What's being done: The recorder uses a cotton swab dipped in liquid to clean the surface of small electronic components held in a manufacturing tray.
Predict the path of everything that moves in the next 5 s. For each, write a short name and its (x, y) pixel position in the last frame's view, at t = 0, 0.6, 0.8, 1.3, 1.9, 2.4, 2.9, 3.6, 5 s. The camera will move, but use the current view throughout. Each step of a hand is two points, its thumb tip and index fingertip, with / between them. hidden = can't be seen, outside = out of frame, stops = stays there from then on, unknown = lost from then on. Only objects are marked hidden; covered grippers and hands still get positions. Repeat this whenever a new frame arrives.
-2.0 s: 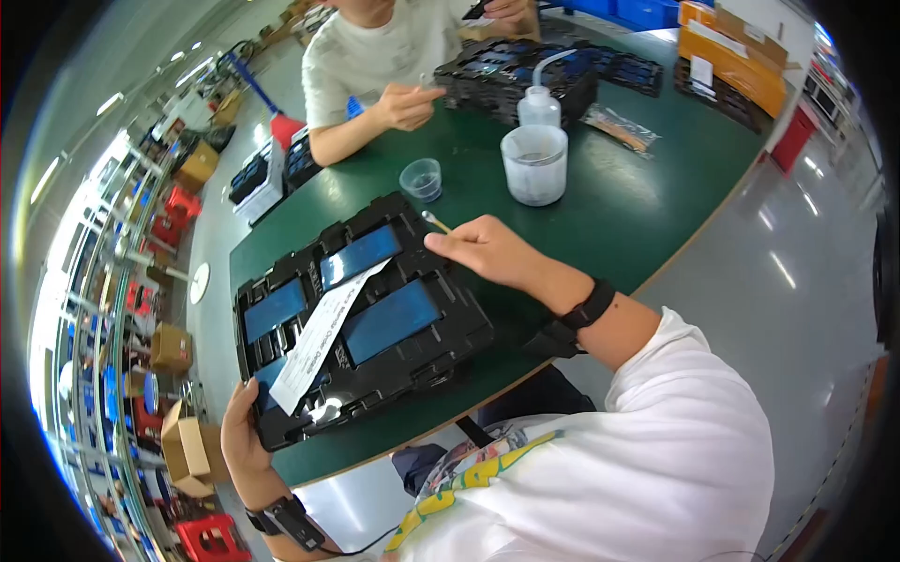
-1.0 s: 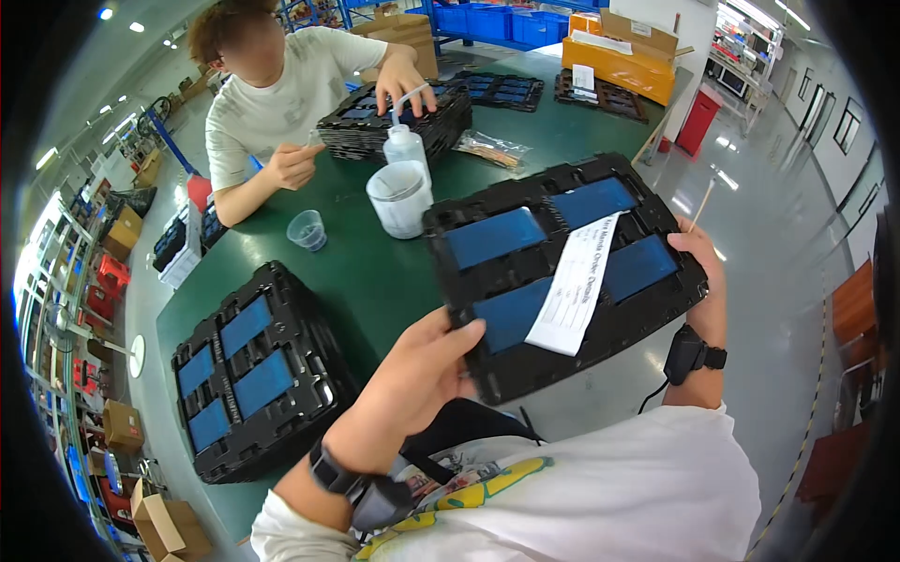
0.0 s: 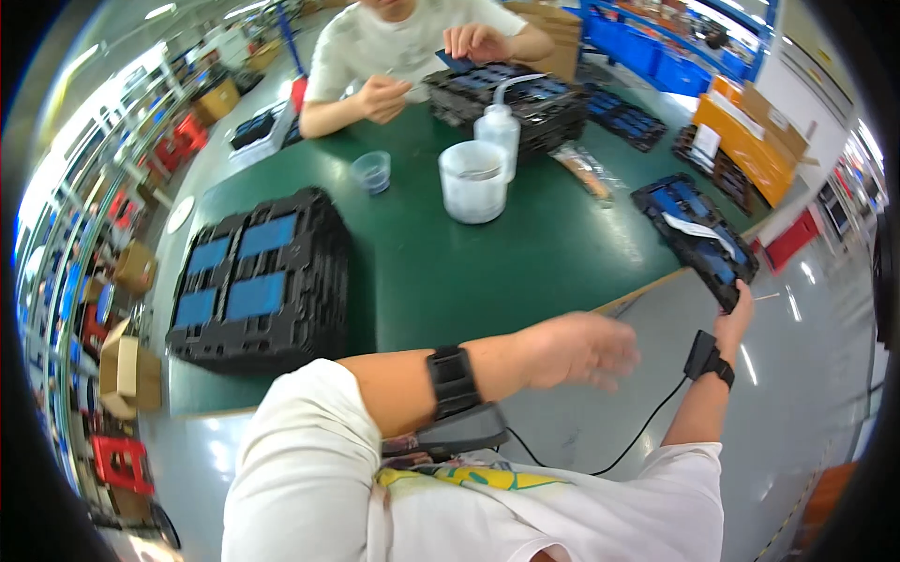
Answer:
black tray with blue components and white paper label: (695, 236) (665, 202) stops
wooden cotton swab: (764, 296) (698, 336) (692, 350) (671, 389) (645, 429) (566, 189) (366, 165) (385, 163) (387, 171)
left hand: (620, 327)/(633, 340) (173, 316)/(191, 296) (150, 300)/(152, 290) (223, 347)/(206, 319) (203, 370)/(199, 347) (206, 322)/(201, 304) (189, 352)/(174, 342) (179, 280)/(193, 276) (247, 477)/(252, 478)
right hand: (730, 288)/(734, 284) (683, 336)/(669, 348) (598, 422)/(590, 433) (536, 428)/(528, 437) (632, 433)/(623, 442) (583, 234)/(556, 234) (387, 189)/(375, 200) (384, 140)/(382, 141) (393, 153)/(392, 152)

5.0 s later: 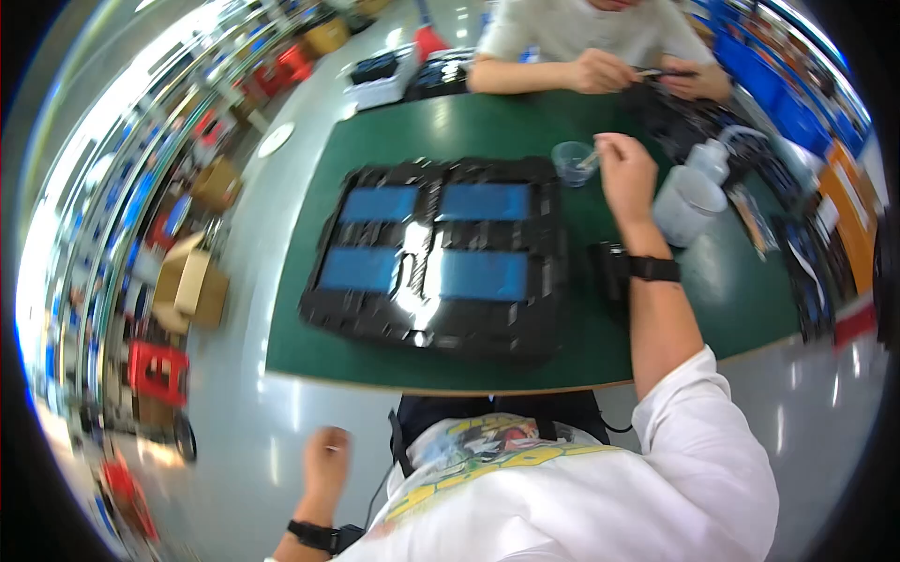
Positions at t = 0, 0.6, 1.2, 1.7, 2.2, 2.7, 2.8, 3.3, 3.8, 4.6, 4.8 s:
wooden cotton swab: (592, 156) (590, 155) (605, 154) (610, 154) (611, 161) (593, 164) (597, 165) (589, 167) (589, 167) (582, 167) (594, 163)
stack of black component trays: (429, 250) (429, 250) (429, 250) (429, 250) (429, 250) (429, 250) (429, 250) (443, 252) (449, 252) (441, 258) (447, 252)
smartphone with white back: hidden hidden hidden (379, 511) (229, 363) (290, 349) (291, 349) hidden hidden (286, 339) (286, 339)
left hand: (338, 438)/(341, 439) (382, 490)/(399, 518) (411, 488)/(426, 494) (350, 517)/(352, 515) (226, 413)/(212, 397) (288, 402)/(283, 370) (300, 400)/(289, 370) (309, 271)/(321, 235) (323, 300)/(322, 249) (326, 311)/(319, 261) (336, 304)/(327, 254)
right hand: (603, 141)/(600, 139) (602, 135)/(601, 133) (613, 139)/(611, 134) (615, 139)/(612, 134) (619, 147)/(616, 143) (603, 154)/(600, 150) stops

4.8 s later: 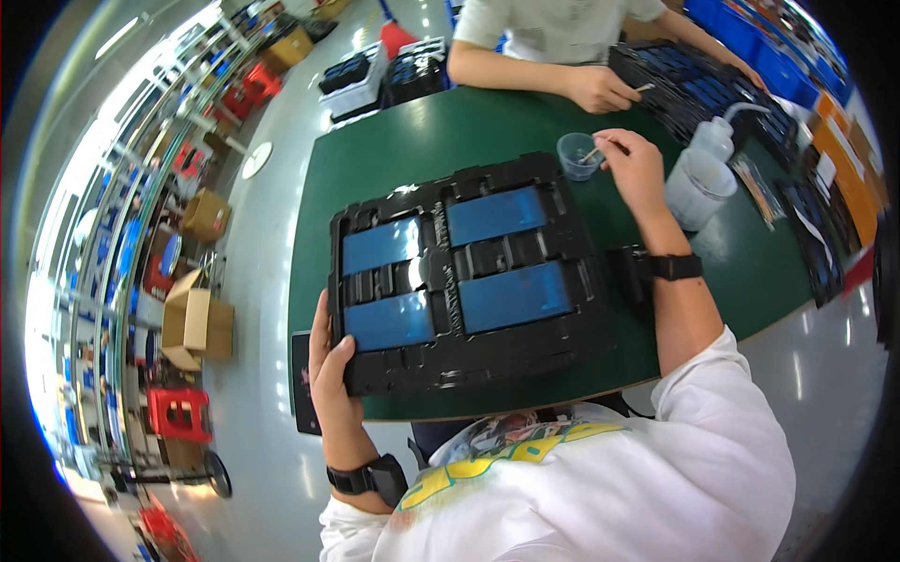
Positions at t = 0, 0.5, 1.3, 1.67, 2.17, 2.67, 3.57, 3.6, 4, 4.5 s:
left hand: (348, 347)/(328, 292) (360, 350)/(337, 298) (344, 349)/(326, 295) (341, 349)/(325, 295) (344, 349)/(327, 295) (345, 349)/(327, 293) (430, 343)/(431, 290) (443, 339)/(448, 290) (515, 315)/(520, 274) (525, 318)/(520, 272)
right hand: (598, 139)/(595, 138) (608, 142)/(604, 140) (596, 145)/(597, 137) (599, 141)/(611, 151) (607, 124)/(623, 152) (612, 164)/(620, 170) (633, 178)/(632, 181) (637, 173)/(635, 175) (623, 187)/(625, 189) (624, 187)/(624, 188)

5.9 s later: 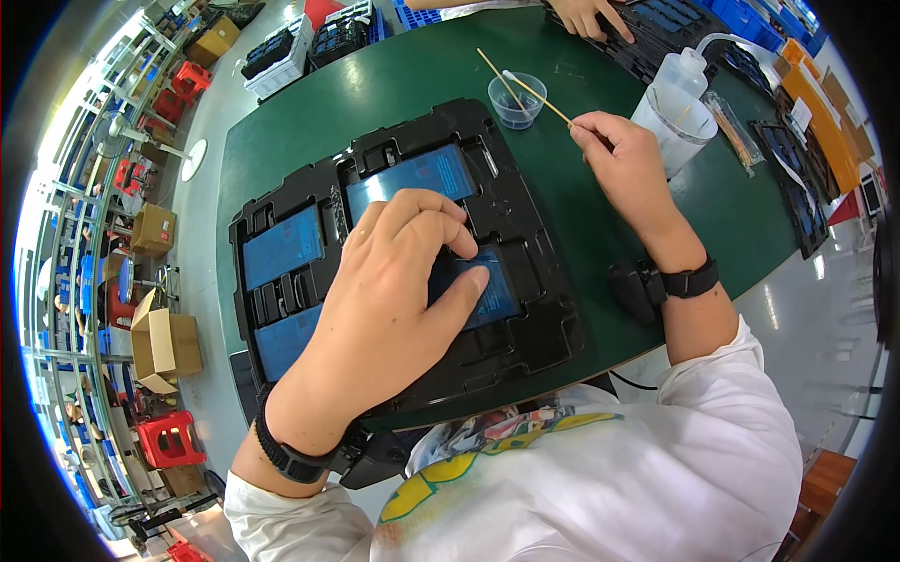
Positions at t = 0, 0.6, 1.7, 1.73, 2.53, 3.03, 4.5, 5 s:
wooden cotton swab: (540, 100) (540, 98) (555, 109) (556, 108) (568, 244) (571, 256) (572, 265) (560, 235)
blue protective film: (471, 292) (475, 307) (475, 311) (476, 309) (460, 303) stops
left hand: (463, 284)/(459, 252) (445, 291)/(457, 279) (444, 321)/(457, 302) (443, 320)/(456, 300) (447, 336)/(441, 317) stops
right hand: (579, 131)/(578, 132) (580, 130)/(577, 129) (598, 127)/(592, 121) (602, 126)/(596, 119) (640, 220)/(625, 213) (640, 233)/(630, 224) (635, 225)/(625, 224) (630, 216)/(619, 213)

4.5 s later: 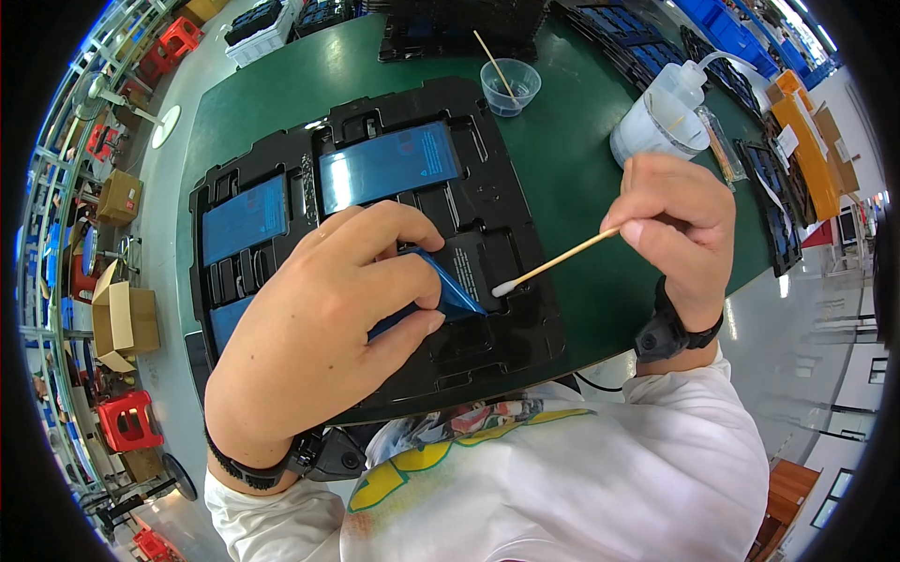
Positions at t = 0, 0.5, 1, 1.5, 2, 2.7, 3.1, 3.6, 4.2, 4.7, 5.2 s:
wooden cotton swab: (558, 260) (548, 228) (548, 226) (552, 253) (548, 263) (546, 253) (546, 258) (557, 195) (546, 223) stops
blue protective film: (444, 291) (444, 292) (442, 292) (442, 293) (437, 293) (438, 294) (435, 293) (434, 294) (427, 299) (435, 308) (437, 310)
left hand: (416, 324)/(415, 305) (415, 326)/(414, 308) (415, 326)/(414, 308) (414, 325)/(409, 305) (409, 326)/(408, 305) (407, 325)/(408, 303) (406, 325)/(406, 303) (406, 328)/(410, 304) (397, 315)/(428, 254) (395, 322)/(414, 296) (398, 323)/(415, 300)
right hand: (627, 225)/(616, 224) (622, 216)/(611, 212) (626, 214)/(613, 211) (627, 222)/(613, 221) (619, 223)/(607, 223) (622, 220)/(607, 222) (619, 218)/(607, 222) (637, 182)/(619, 187) (627, 200)/(611, 205) stops

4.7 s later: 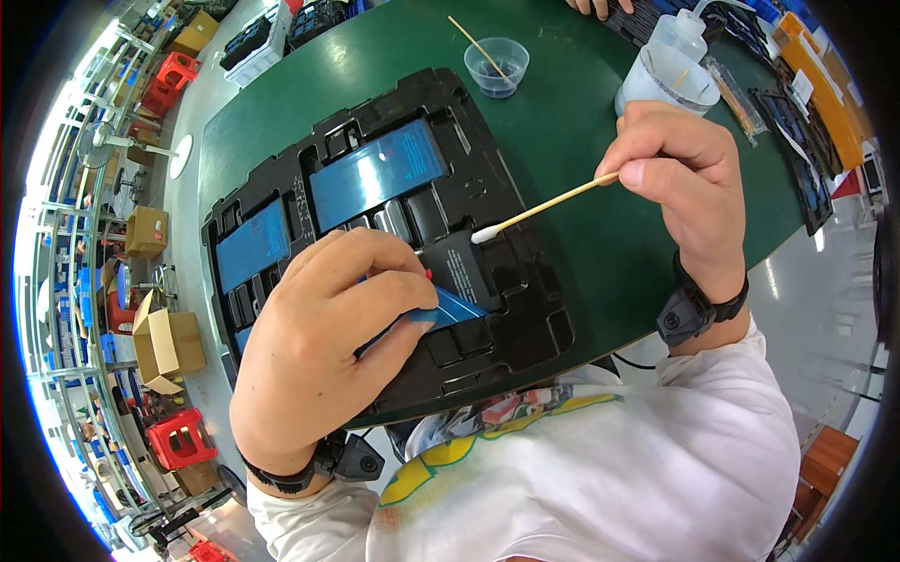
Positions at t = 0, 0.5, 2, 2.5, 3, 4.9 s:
wooden cotton swab: (547, 205) (551, 205) (549, 217) (640, 59) (557, 78) (528, 217)
blue protective film: (442, 311) (443, 312) (443, 308) (442, 310) (437, 312) (423, 304)
right hand: (630, 171)/(614, 174) (630, 172)/(615, 178) (628, 190)/(615, 192) (664, 121)/(629, 119) (612, 161)/(590, 159) (575, 201)/(586, 193)

